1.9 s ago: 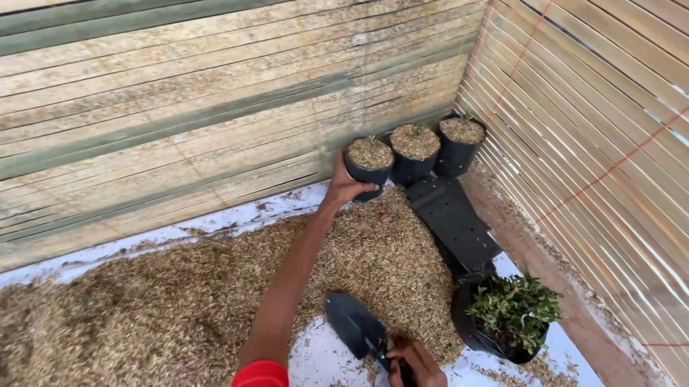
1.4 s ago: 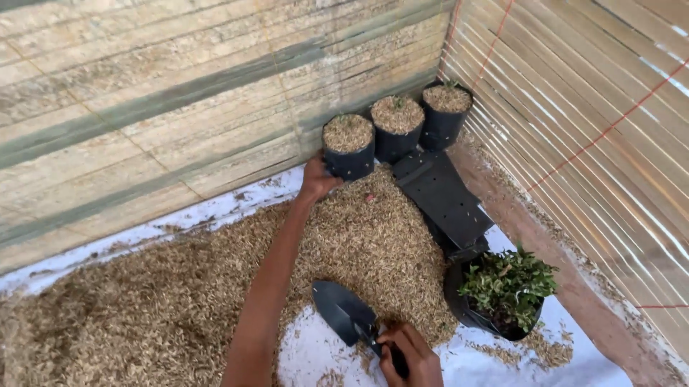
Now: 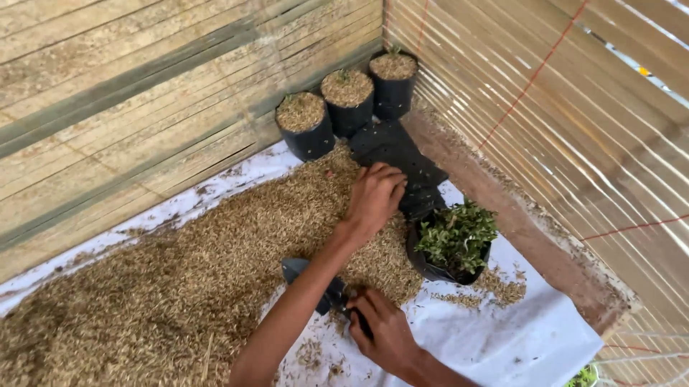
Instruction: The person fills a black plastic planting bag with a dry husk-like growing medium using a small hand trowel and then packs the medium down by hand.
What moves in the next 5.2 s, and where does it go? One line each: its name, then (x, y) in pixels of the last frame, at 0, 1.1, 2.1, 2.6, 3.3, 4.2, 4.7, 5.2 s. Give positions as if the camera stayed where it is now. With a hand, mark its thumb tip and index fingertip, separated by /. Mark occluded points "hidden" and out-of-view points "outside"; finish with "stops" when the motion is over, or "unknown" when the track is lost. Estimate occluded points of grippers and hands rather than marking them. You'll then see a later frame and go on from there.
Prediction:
black hand trowel: (328, 292) (305, 343) (291, 333) stops
black plastic planting bag: (403, 161) (261, 314) outside outside (189, 326) (223, 327) (225, 330) (231, 338)
left hand: (397, 189)/(405, 180) (254, 358)/(225, 368) outside outside outside outside outside/(182, 383) outside/(203, 374)
right hand: (356, 317)/(351, 310) outside/(277, 371) outside outside outside/(200, 358) (250, 367)/(233, 363) (258, 380)/(220, 329) (266, 368)/(239, 339)

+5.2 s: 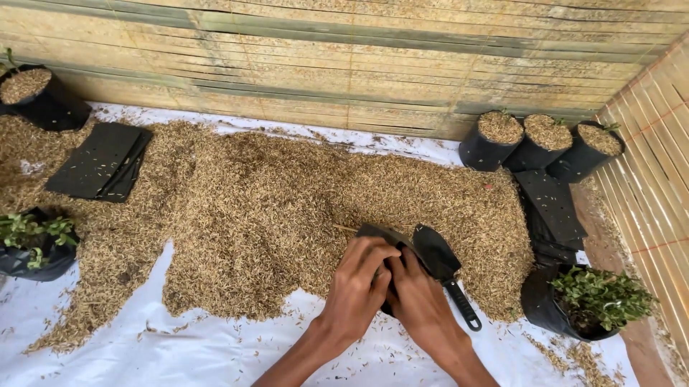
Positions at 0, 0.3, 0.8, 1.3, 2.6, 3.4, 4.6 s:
black hand trowel: (444, 271) (444, 271) (453, 280) (411, 323) (424, 217) (467, 252) (522, 240)
black plastic planting bag: (383, 253) (420, 258) (395, 246) (342, 207) (397, 264) (407, 251) (415, 252)
left hand: (381, 271)/(398, 254) (381, 238)/(400, 236) (371, 236)/(382, 209) (313, 220)/(312, 168) (369, 255)/(392, 219) (387, 254)/(400, 215) (386, 258)/(402, 220)
right hand: (399, 291)/(394, 256) (485, 286)/(480, 268) (470, 314)/(468, 292) (428, 357)/(431, 327) (461, 221)/(456, 210) (515, 262)/(510, 243) (572, 266)/(584, 250)

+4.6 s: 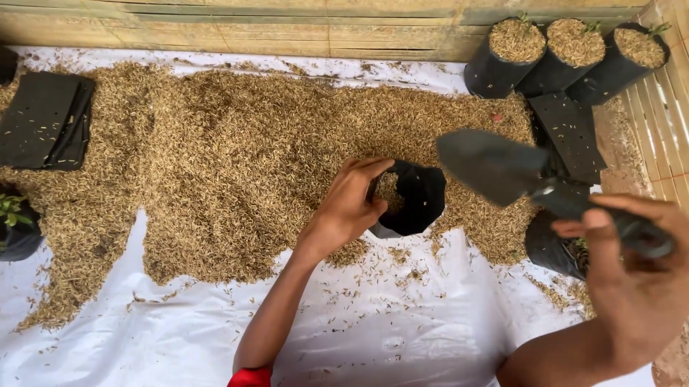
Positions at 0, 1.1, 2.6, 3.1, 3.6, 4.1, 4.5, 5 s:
black hand trowel: (533, 185) (425, 203) (425, 202) (412, 211) (405, 215) (409, 210) (411, 204) (413, 201)
black plastic planting bag: (407, 199) (405, 197) (396, 210) (385, 213) (385, 206) (400, 195) (397, 192) (396, 198)
left hand: (374, 208)/(391, 163) (367, 210)/(380, 165) (357, 227)/(363, 212) (342, 231)/(350, 221) (348, 231)/(352, 211) (352, 231)/(354, 226) stops
right hand: (592, 216)/(610, 196) (442, 228)/(441, 203) (422, 218)/(421, 200) (420, 225)/(417, 202) (416, 234)/(409, 206) (419, 235)/(418, 205) (425, 220)/(424, 197) (431, 221)/(431, 198)

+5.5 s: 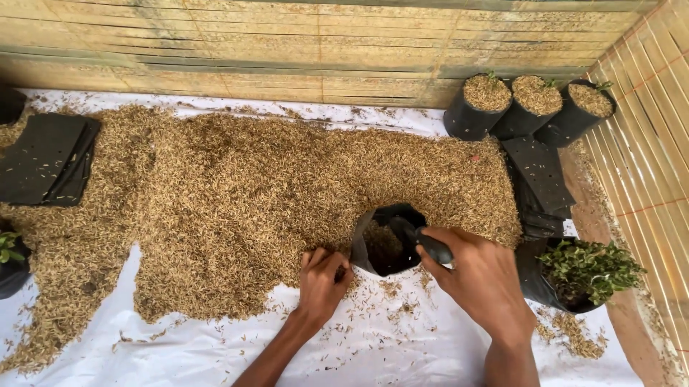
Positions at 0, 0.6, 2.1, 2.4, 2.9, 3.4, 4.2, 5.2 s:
black hand trowel: (416, 235) (414, 239) (461, 298) (430, 328) (424, 349) (339, 291) (370, 305) (474, 268)
black plastic planting bag: (386, 240) (391, 236) (371, 244) (371, 244) (371, 244) (371, 244) (410, 241) (447, 239)
left hand: (346, 268)/(347, 267) (345, 269)/(345, 272) (331, 309)/(339, 302) (281, 273)/(278, 252) (287, 264)/(287, 236) (297, 251)/(297, 228) (401, 238)/(384, 221) (398, 224)/(390, 214)
right hand: (428, 255)/(429, 231) (426, 261)/(417, 232) (502, 329)/(499, 308) (474, 341)/(465, 334) (466, 360)/(454, 355) (359, 291)/(354, 282) (393, 317)/(388, 300) (516, 283)/(507, 272)

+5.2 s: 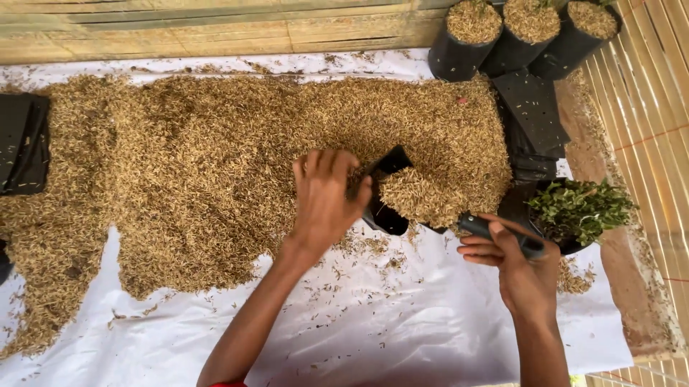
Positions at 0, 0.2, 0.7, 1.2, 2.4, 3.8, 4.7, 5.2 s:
black hand trowel: (450, 215) (444, 207) (429, 198) (422, 185) (379, 230) (380, 219) (412, 229) (457, 264)
black plastic planting bag: (383, 193) (389, 192) (392, 199) (373, 211) (341, 256) (341, 264) (361, 263) (368, 269)
left hand: (365, 177)/(356, 167) (393, 239)/(392, 199) (389, 250)/(383, 244) (369, 159)/(373, 154) (337, 216)/(363, 193) (342, 219)/(364, 197) (350, 219)/(372, 196) (338, 230)/(365, 206)
right hand: (493, 226)/(484, 215) (484, 211)/(476, 202) (448, 181)/(451, 188) (447, 126)/(444, 170) (362, 206)/(374, 251) (363, 190)/(380, 226) (403, 203)/(412, 239) (519, 280)/(510, 263)

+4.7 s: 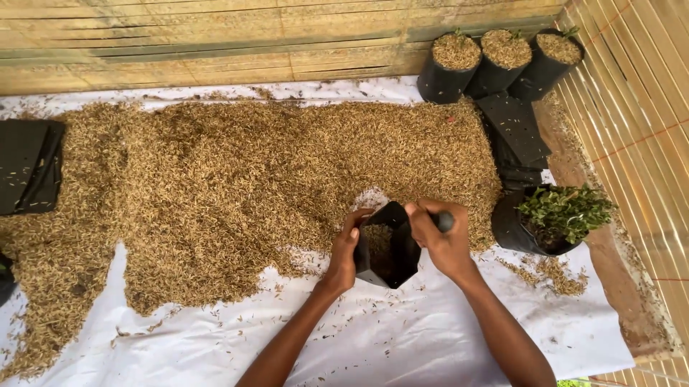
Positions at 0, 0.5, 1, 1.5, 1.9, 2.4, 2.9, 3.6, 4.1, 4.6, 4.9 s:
black hand trowel: (420, 231) (463, 266) (467, 290) (438, 210) (414, 195) (428, 214) (424, 266) (419, 254) (423, 257) (391, 260) (376, 233)
black plastic planting bag: (388, 245) (385, 255) (385, 270) (394, 286) (383, 275) (373, 246) (369, 251) (378, 254) (375, 256) (374, 251) (368, 250)
left hand: (361, 226)/(380, 205) (351, 236)/(373, 216) (342, 264)/(362, 255) (386, 266)/(384, 227) (386, 234)/(385, 229) (342, 213)/(373, 207) (339, 217)/(372, 212) (346, 219)/(378, 213) (349, 222)/(376, 215) (351, 226)/(382, 217) (350, 217)/(373, 206)
right hand: (410, 208)/(420, 241) (521, 276)/(511, 261) (517, 302)/(496, 297) (471, 212)/(459, 210) (428, 200)/(426, 189) (466, 234)/(456, 216) (473, 280)/(460, 269) (457, 265)/(447, 253) (464, 259)/(453, 256) (390, 261)/(393, 260) (355, 225)/(371, 254)

